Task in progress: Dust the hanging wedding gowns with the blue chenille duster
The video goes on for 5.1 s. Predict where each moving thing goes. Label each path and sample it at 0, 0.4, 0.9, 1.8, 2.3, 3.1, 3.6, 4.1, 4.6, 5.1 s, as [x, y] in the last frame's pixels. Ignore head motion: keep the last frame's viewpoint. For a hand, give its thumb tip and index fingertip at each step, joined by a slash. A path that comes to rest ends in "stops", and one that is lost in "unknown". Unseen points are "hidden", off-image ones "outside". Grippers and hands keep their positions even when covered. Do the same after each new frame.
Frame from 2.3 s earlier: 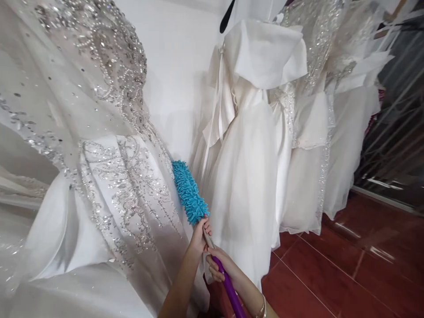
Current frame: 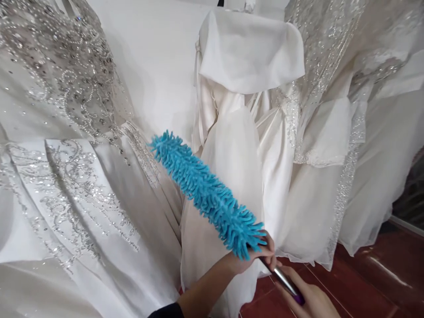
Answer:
blue chenille duster with purple handle: [224, 212] [238, 195] [207, 239] [224, 217] [206, 243] [278, 182] [291, 172] [278, 197] [283, 170] [280, 197]
left hand: [277, 254]/[271, 251] [281, 231]/[275, 229] [239, 259]/[235, 256] [257, 243]/[251, 240] [242, 275]/[235, 274] [332, 224]/[327, 242] [333, 201]/[322, 216] [294, 207]/[288, 215] [310, 192]/[302, 203] [304, 212]/[297, 212]
right hand: [281, 281]/[275, 266] [285, 268]/[280, 253] unknown

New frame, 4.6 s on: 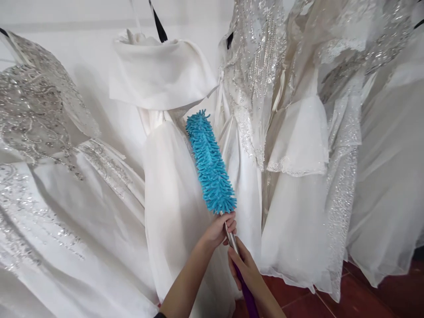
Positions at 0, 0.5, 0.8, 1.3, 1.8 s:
blue chenille duster with purple handle: [217, 187] [228, 214] [238, 202] [253, 177] [250, 189]
left hand: [235, 214]/[227, 224] [244, 233]/[241, 233] [256, 228]/[252, 228] [280, 200]/[279, 201] [275, 208]/[273, 208]
right hand: [228, 246]/[224, 245] [238, 261]/[235, 257] [247, 258]/[243, 255] [274, 229]/[272, 227] [273, 233]/[271, 233]

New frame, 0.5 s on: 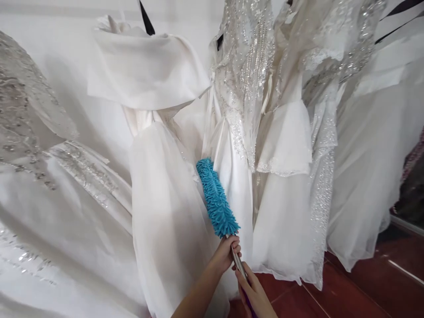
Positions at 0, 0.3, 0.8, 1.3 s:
blue chenille duster with purple handle: [223, 219] [232, 206] [246, 179] [243, 192]
left hand: [240, 238]/[236, 237] [252, 232]/[248, 233] [273, 203]/[272, 203] [268, 210]/[267, 210]
right hand: [235, 268]/[231, 263] [244, 265]/[239, 261] [268, 232]/[266, 229] [267, 235]/[265, 235]

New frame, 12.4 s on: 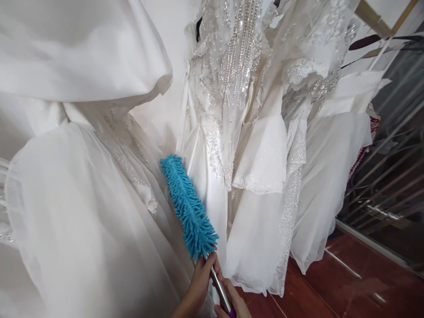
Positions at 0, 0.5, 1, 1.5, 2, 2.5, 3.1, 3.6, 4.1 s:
blue chenille duster with purple handle: [197, 230] [208, 196] [199, 237] [258, 198] [248, 200] [256, 205] [245, 200] [255, 187] [248, 190]
left hand: [216, 251]/[218, 253] [226, 223]/[227, 226] [228, 272]/[228, 281] [276, 283]/[269, 290] [272, 224]/[271, 237] [283, 222]/[284, 234] [264, 213]/[263, 219] [282, 207]/[279, 221] [267, 204]/[263, 208]

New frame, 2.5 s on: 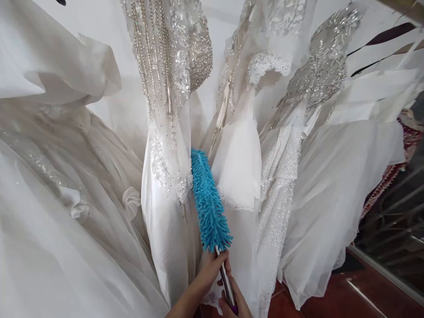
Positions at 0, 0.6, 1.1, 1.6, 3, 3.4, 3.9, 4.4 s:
blue chenille duster with purple handle: [213, 223] [204, 215] [212, 203] [204, 205] [249, 233] [265, 187] [240, 233] [248, 182]
left hand: [230, 249]/[229, 264] [215, 234]/[215, 241] [227, 232]/[223, 247] [218, 225]/[217, 228] [291, 255]/[287, 259] [304, 220]/[303, 237] [275, 251]/[270, 251] [325, 246]/[318, 263]
right hand: [222, 295]/[217, 280] [205, 272]/[204, 259] [214, 269]/[214, 257] unknown

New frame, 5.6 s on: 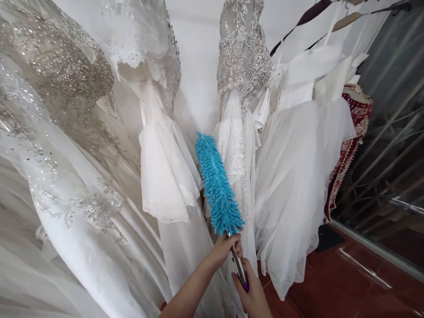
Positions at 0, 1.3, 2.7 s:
blue chenille duster with purple handle: [223, 207] [232, 198] [247, 186]
left hand: [241, 235]/[239, 240] [250, 231]/[246, 245] [288, 207]/[284, 209]
right hand: [234, 272]/[231, 258] [241, 266]/[241, 254] [289, 243]/[278, 229]

